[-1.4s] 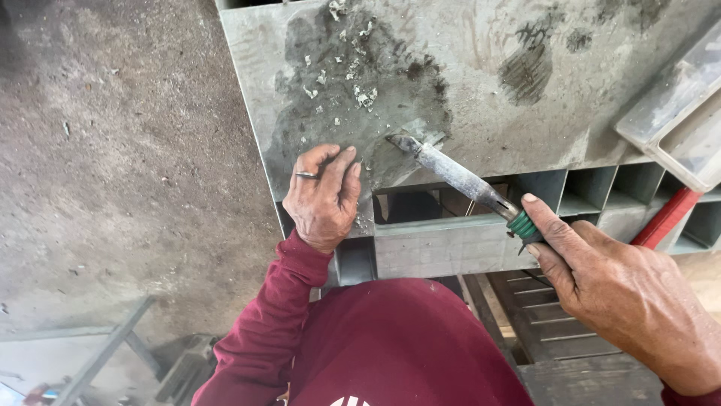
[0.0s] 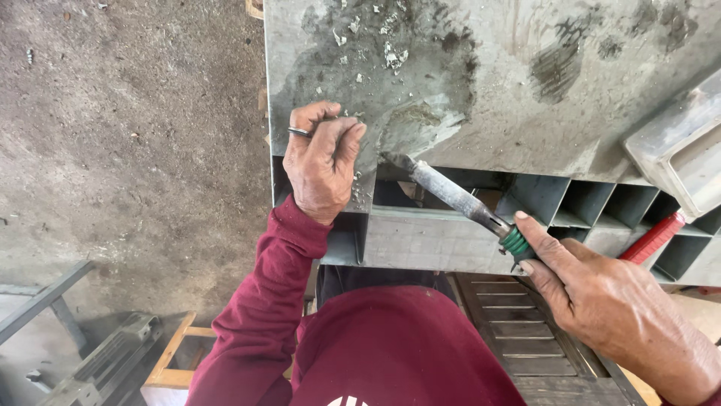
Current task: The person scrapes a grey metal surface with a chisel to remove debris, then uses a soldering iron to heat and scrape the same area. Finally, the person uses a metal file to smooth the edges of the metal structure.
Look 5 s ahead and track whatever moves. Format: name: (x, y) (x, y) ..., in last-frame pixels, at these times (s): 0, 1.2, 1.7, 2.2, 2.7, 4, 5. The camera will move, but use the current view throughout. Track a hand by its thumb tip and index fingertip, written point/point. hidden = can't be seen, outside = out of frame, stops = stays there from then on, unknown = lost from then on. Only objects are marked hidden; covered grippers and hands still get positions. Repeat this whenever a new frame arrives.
soldering iron with green and black handle: (487, 219) (497, 211) (492, 207) (487, 204) (545, 191) (511, 215) (497, 222)
left hand: (360, 127)/(351, 122) (364, 123)/(354, 112) (365, 123)/(357, 112) (367, 122)/(360, 111) (423, 204)/(410, 112) (375, 66)/(377, 26) (368, 195)/(365, 150)
right hand: (532, 268)/(531, 210) (519, 274)/(532, 215) (516, 267)/(531, 209) (514, 258)/(526, 200) (552, 247)/(561, 206) (514, 275)/(536, 227) (453, 286)/(468, 249)

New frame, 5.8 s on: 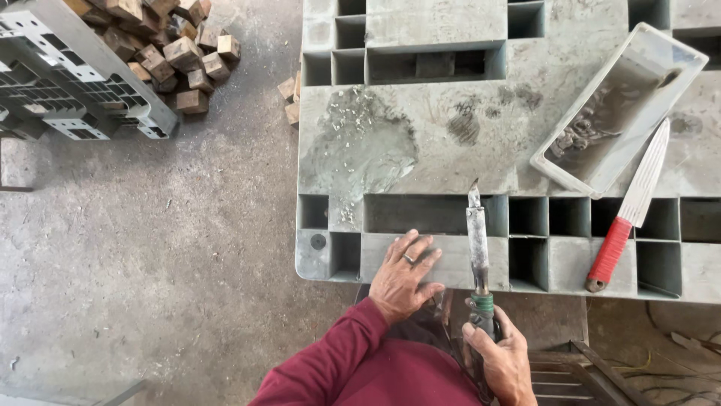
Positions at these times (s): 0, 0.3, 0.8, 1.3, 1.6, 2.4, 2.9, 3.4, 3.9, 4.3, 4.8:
soldering iron with green and black handle: (480, 271) (490, 292) (460, 299) (342, 221) (382, 209) (398, 240) (526, 385) outside outside outside outside
long metal file with reddish-brown handle: hidden (473, 326) (473, 326) (473, 326) (473, 326) (473, 326) (473, 326) (452, 382) (614, 368) outside outside
left hand: (443, 287)/(439, 250) (447, 300)/(445, 262) (439, 309)/(444, 282) (271, 301)/(289, 288) (275, 253)/(290, 242) (357, 207)/(357, 186) (448, 333)/(446, 314) (419, 393)/(410, 395) (535, 382)/(536, 363) outside outside
right hand: (466, 325)/(469, 301) (475, 346)/(476, 315) (434, 347)/(434, 322) (313, 259)/(326, 246) (353, 234)/(364, 228) (367, 273)/(376, 264) (476, 403)/(494, 391) outside outside outside outside

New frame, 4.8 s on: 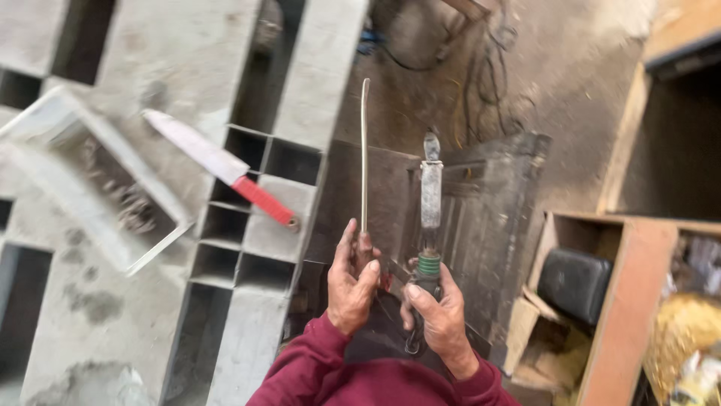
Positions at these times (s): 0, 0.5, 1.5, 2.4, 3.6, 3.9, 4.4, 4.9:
soldering iron with green and black handle: (429, 237) (530, 142) outside outside outside outside outside outside
long metal file with reddish-brown handle: (365, 186) (424, 97) outside outside outside stops
left hand: (377, 266)/(358, 227) (456, 162)/(435, 137) (519, 13)/(489, 5) outside outside outside outside outside
right hand: (414, 288)/(416, 266) (513, 204)/(492, 189) outside outside outside outside outside outside

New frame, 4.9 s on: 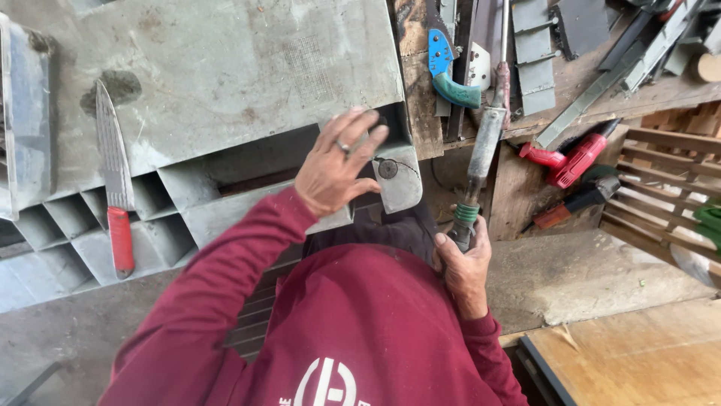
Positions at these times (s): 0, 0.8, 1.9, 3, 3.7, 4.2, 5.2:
soldering iron with green and black handle: (474, 186) (522, 97) outside stops
knife with red handle: (116, 184) (116, 184) (116, 184) (19, 380) outside outside (182, 209)
translucent rectangular plastic tub: (22, 115) (22, 115) (22, 115) (22, 115) outside outside (14, 169)
left hand: (378, 191)/(384, 134) (550, 217)/(540, 182) (507, 133)/(467, 105) (34, 353)/(1, 363) (27, 360)/outside (15, 349)/(16, 357) (207, 228)/(227, 220)
right hand: (438, 237)/(455, 213) (555, 151)/(573, 125) (478, 90)/(474, 64) outside outside outside (110, 161)/(95, 157)

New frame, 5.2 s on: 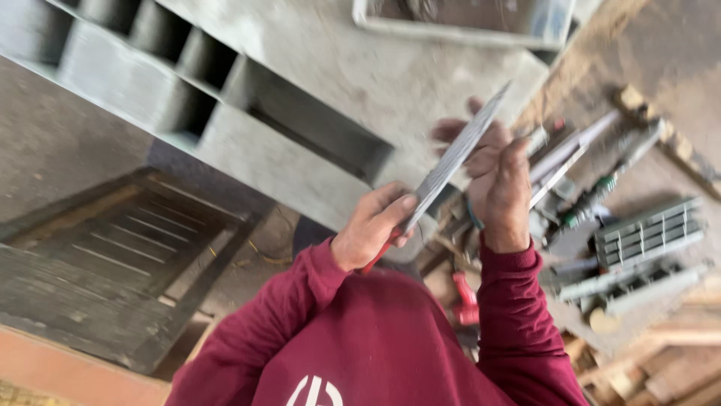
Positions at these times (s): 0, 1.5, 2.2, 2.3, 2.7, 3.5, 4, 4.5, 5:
knife with red handle: (434, 183) (509, 253) (501, 265) (496, 278) (434, 259) (392, 313) (395, 308) (400, 310) (380, 312)
left hand: (409, 201)/(417, 211) (365, 253)/(401, 189) (361, 249)/(391, 194) (361, 248)/(391, 195) (355, 252)/(389, 192) (338, 237)/(388, 195) (335, 237)/(398, 181) (329, 228)/(393, 186) (325, 226)/(394, 188)
right hand: (508, 143)/(478, 108) (449, 226)/(454, 223) (441, 236)/(444, 232) (437, 248)/(439, 244) (425, 247)/(430, 245) (382, 262)/(387, 263) (378, 257)/(383, 261) (384, 257)/(392, 260) (373, 260)/(375, 259)

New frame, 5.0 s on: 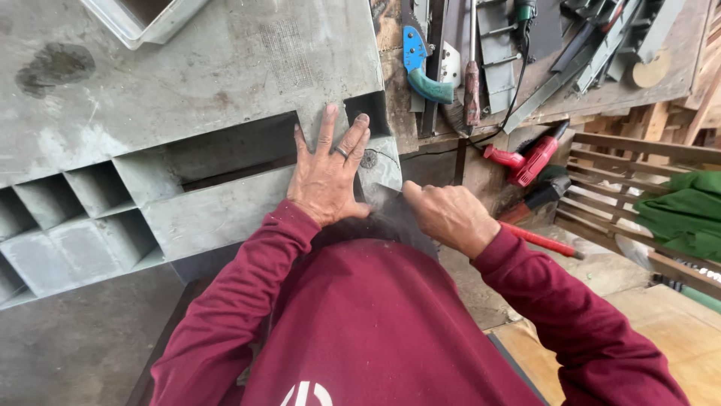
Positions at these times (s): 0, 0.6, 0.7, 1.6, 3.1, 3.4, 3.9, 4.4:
knife with red handle: (479, 218) (502, 206) (487, 223) (496, 209) (508, 116) (513, 109) (480, 142) (431, 187)
left hand: (367, 215)/(366, 129) (370, 222)/(363, 136) (371, 220)/(365, 135) (373, 219)/(368, 133) (386, 206)/(371, 127) (386, 199)/(374, 123) (387, 199)/(361, 112) (356, 187)/(329, 100)
right hand: (426, 188)/(426, 185) (427, 180)/(431, 180) (424, 192)/(426, 190) (429, 190)/(430, 179) (443, 133)/(445, 128) (454, 129)/(453, 127) (450, 146)/(462, 140) (409, 179)/(421, 176)

